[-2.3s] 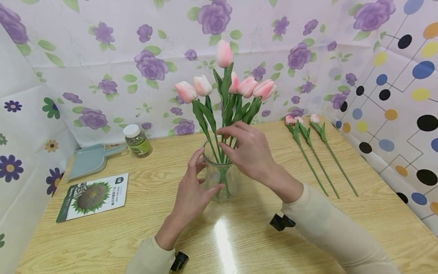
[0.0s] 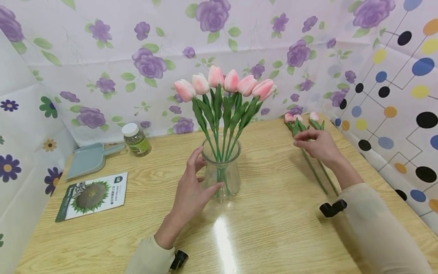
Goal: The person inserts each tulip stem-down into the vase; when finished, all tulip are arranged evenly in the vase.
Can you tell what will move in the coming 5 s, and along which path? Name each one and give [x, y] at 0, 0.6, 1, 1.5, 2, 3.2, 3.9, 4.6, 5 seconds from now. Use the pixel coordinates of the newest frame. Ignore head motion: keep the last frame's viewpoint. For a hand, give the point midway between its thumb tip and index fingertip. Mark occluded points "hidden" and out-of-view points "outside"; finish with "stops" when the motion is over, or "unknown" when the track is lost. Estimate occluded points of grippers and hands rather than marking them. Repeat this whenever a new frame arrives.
pink artificial tulip: [302, 151] [302, 151] [302, 150] [300, 154] [293, 155] [292, 137] [293, 125] [293, 118] [290, 115]
right hand: [290, 141] [297, 147] [294, 148] [291, 153] [285, 152] [284, 133] [285, 122] [284, 113] [282, 111]

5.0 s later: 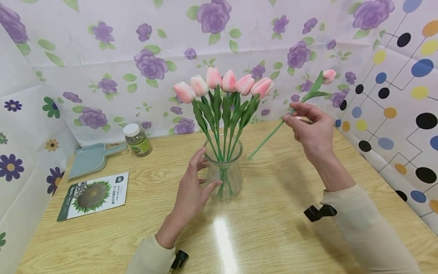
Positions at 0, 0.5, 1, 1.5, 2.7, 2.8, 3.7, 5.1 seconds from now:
pink artificial tulip: [289, 115] [287, 109] [285, 106] [285, 97] [231, 117] [227, 121] [216, 135] [217, 136]
right hand: [282, 112] [279, 108] [274, 107] [264, 112] [222, 139] [220, 142] [216, 150] [269, 124]

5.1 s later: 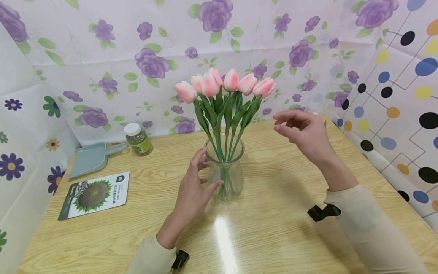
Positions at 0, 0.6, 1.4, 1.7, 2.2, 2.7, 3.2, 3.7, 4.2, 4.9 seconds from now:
pale pink artificial tulip: [315, 151] [315, 151] [315, 151] [315, 151] [315, 151] [315, 152] [313, 156] [308, 154] [308, 145] [310, 133]
right hand: [271, 123] [292, 127] [305, 136] [307, 141] [308, 148] [306, 151] [303, 153] [299, 151] [300, 143] [302, 129]

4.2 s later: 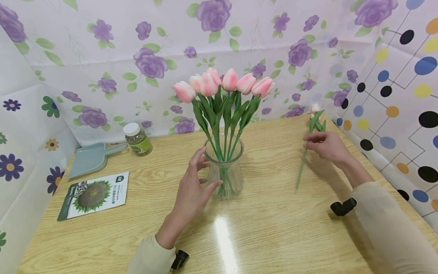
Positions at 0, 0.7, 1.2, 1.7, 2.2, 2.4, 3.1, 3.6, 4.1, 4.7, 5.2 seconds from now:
pale pink artificial tulip: [307, 145] [309, 132] [308, 124] [307, 117] [300, 111] [298, 108] [295, 98] [297, 89] [282, 85] [252, 104] [236, 118]
right hand: [299, 142] [301, 129] [300, 120] [297, 114] [290, 110] [288, 107] [282, 101] [272, 103] [258, 111] [237, 127] [226, 139]

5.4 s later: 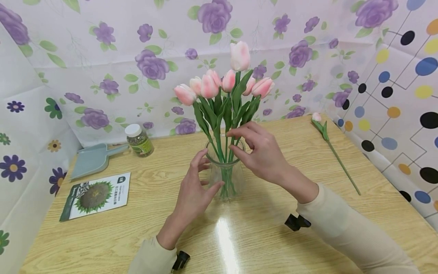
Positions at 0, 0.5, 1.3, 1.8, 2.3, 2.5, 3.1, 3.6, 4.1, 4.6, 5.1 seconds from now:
pale pink artificial tulip: [235, 122] [229, 134] [234, 135] stops
pink and white artificial tulip: [333, 151] [333, 151] [333, 151] [333, 151] [333, 151] [333, 151] [333, 151] [333, 151] [332, 152] [328, 155] [322, 149]
right hand: [226, 141] [224, 147] [247, 141] [288, 126] [307, 131] [312, 134] [322, 140] [322, 146] [322, 150] [318, 150] [313, 143]

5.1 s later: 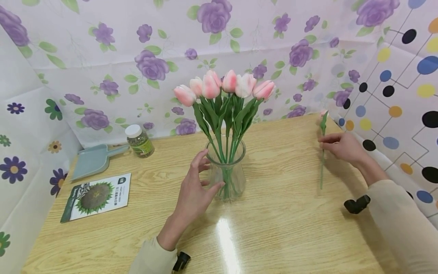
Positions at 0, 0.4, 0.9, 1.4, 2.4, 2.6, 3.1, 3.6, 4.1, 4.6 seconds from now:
pink and white artificial tulip: [323, 149] [320, 140] [314, 132] [314, 126] [309, 110] [304, 106] [302, 96] [296, 87] [257, 106] [237, 121]
right hand: [314, 143] [310, 137] [307, 127] [306, 121] [302, 105] [296, 103] [285, 101] [265, 110] [239, 126] [223, 143]

